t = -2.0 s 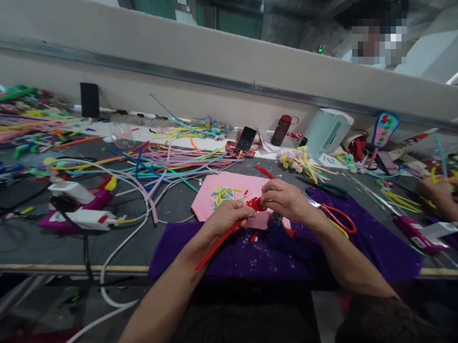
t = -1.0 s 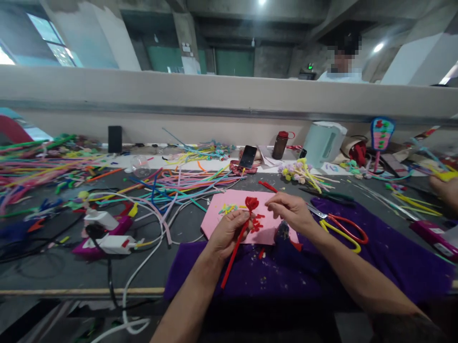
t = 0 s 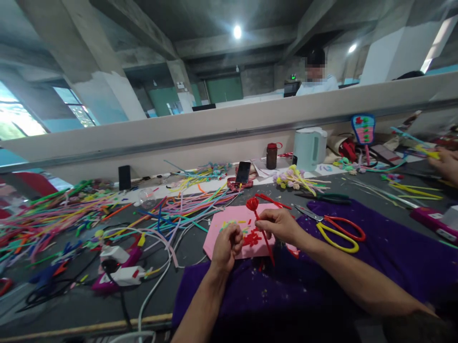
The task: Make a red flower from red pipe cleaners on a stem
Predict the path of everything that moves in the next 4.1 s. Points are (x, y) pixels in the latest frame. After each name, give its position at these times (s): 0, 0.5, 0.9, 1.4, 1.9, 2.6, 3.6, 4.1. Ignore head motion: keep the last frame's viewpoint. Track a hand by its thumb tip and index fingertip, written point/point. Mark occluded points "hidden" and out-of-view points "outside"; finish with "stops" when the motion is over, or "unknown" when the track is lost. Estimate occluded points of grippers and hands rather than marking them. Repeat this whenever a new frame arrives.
red pipe cleaner flower on stem: (260, 225) (262, 224) (261, 228) (257, 230) (252, 234) (235, 240) (246, 250) (252, 257)
blue hot glue gun: (288, 254) (288, 254) (288, 254) (288, 254) (288, 254) (288, 254) (293, 243) (299, 232)
left hand: (240, 225)/(239, 235) (254, 220)/(254, 216) (259, 218)/(259, 220) (254, 219)/(253, 222) (250, 218)/(251, 217) (239, 222)/(241, 224) (253, 229)/(253, 236) (263, 239)/(263, 245)
right hand: (257, 224)/(259, 230) (258, 222)/(260, 228) (261, 219)/(260, 218) (265, 211)/(265, 215) (270, 209)/(267, 207) (271, 208)/(276, 211) (300, 255)/(297, 247) (304, 244)/(300, 240)

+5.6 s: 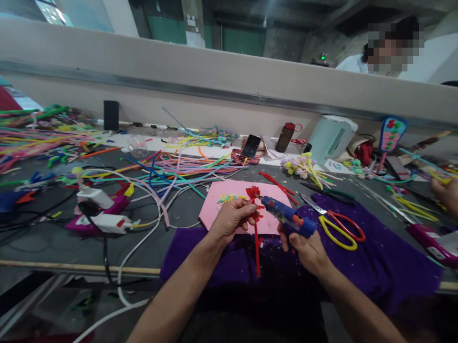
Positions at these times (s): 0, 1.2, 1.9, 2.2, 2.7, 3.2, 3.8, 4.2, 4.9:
blue hot glue gun: (288, 216) (289, 218) (286, 222) (292, 214) (282, 224) stops
small red pipe cleaner petal: (260, 243) (260, 243) (260, 243) (260, 243) (260, 243) (261, 227) (261, 207) stops
right hand: (288, 234)/(283, 245) (287, 236)/(282, 241) (288, 237)/(283, 242) (292, 228)/(294, 218) (278, 236)/(272, 234) (272, 231)/(266, 231) (266, 207)/(265, 210) stops

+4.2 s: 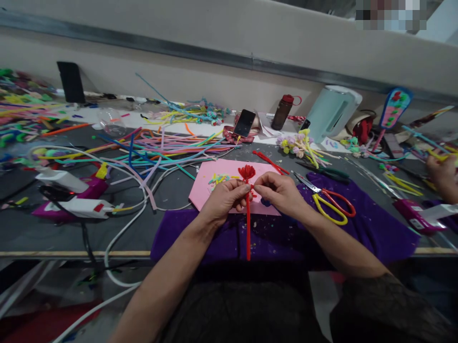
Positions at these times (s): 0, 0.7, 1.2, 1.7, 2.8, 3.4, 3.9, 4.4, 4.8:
red pipe cleaner flower on stem: (248, 205) (247, 209) (244, 209) (242, 211) (235, 213) stops
left hand: (253, 186)/(251, 194) (253, 188)/(250, 195) (251, 187)/(249, 196) (251, 188)/(250, 200) (255, 198)/(251, 207) (257, 198)/(250, 207) (256, 200)/(250, 207) stops
right hand: (257, 188)/(257, 191) (259, 189)/(258, 190) (262, 189)/(258, 187) (261, 192)/(256, 191) (270, 186)/(264, 189) (269, 187)/(264, 192) (268, 189)/(264, 192) stops

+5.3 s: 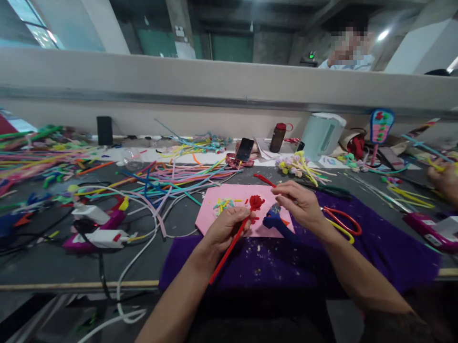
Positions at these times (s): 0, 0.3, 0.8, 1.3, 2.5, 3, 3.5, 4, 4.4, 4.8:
red pipe cleaner flower on stem: (240, 232) (239, 231) (242, 231) (243, 230) (242, 217) (245, 220) (244, 224) (244, 225) (238, 226) (233, 225)
left hand: (252, 210)/(255, 219) (250, 211)/(253, 219) (254, 217)/(254, 227) (253, 217)/(255, 226) (236, 202)/(240, 202) (237, 204)/(241, 201) (240, 206)/(243, 205) stops
right hand: (280, 199)/(272, 193) (273, 204)/(267, 196) (263, 231)/(252, 207) (263, 225)/(256, 203) (258, 206)/(255, 209) (241, 212)/(243, 217) (242, 215)/(242, 222) (240, 218)/(243, 228) (263, 198)/(262, 200) (267, 203)/(264, 205)

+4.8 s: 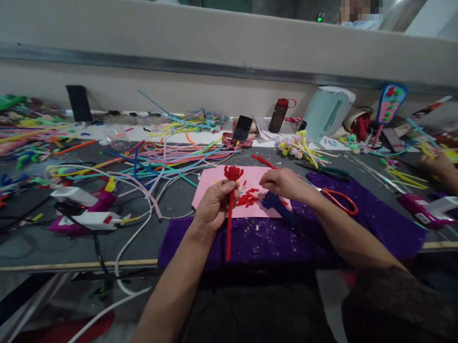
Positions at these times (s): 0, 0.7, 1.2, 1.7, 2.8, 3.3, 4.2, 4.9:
red pipe cleaner flower on stem: (230, 207) (230, 207) (231, 208) (229, 208) (237, 210) (239, 213) stops
left hand: (236, 185)/(238, 186) (235, 185)/(236, 186) (235, 185)/(237, 188) (235, 185)/(236, 187) (241, 186)/(241, 190) (241, 184)/(242, 192) stops
right hand: (266, 185)/(262, 187) (258, 187)/(255, 188) (244, 203)/(244, 203) (253, 186)/(249, 184) (251, 191)/(250, 193) (251, 189)/(246, 189) (247, 188)/(246, 189) (249, 194)/(251, 195)

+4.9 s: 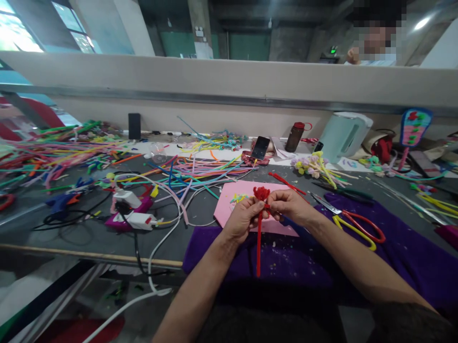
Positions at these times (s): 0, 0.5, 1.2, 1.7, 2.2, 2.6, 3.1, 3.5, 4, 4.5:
blue hot glue gun: (291, 223) (291, 223) (294, 218) (301, 214) (328, 207) (323, 211) (302, 217) stops
right hand: (270, 207)/(271, 209) (274, 211)/(275, 213) (300, 236)/(303, 222) (303, 224)/(304, 219) (324, 213)/(316, 205) (326, 230)/(307, 221) (306, 236)/(293, 238) (304, 233)/(302, 249) stops

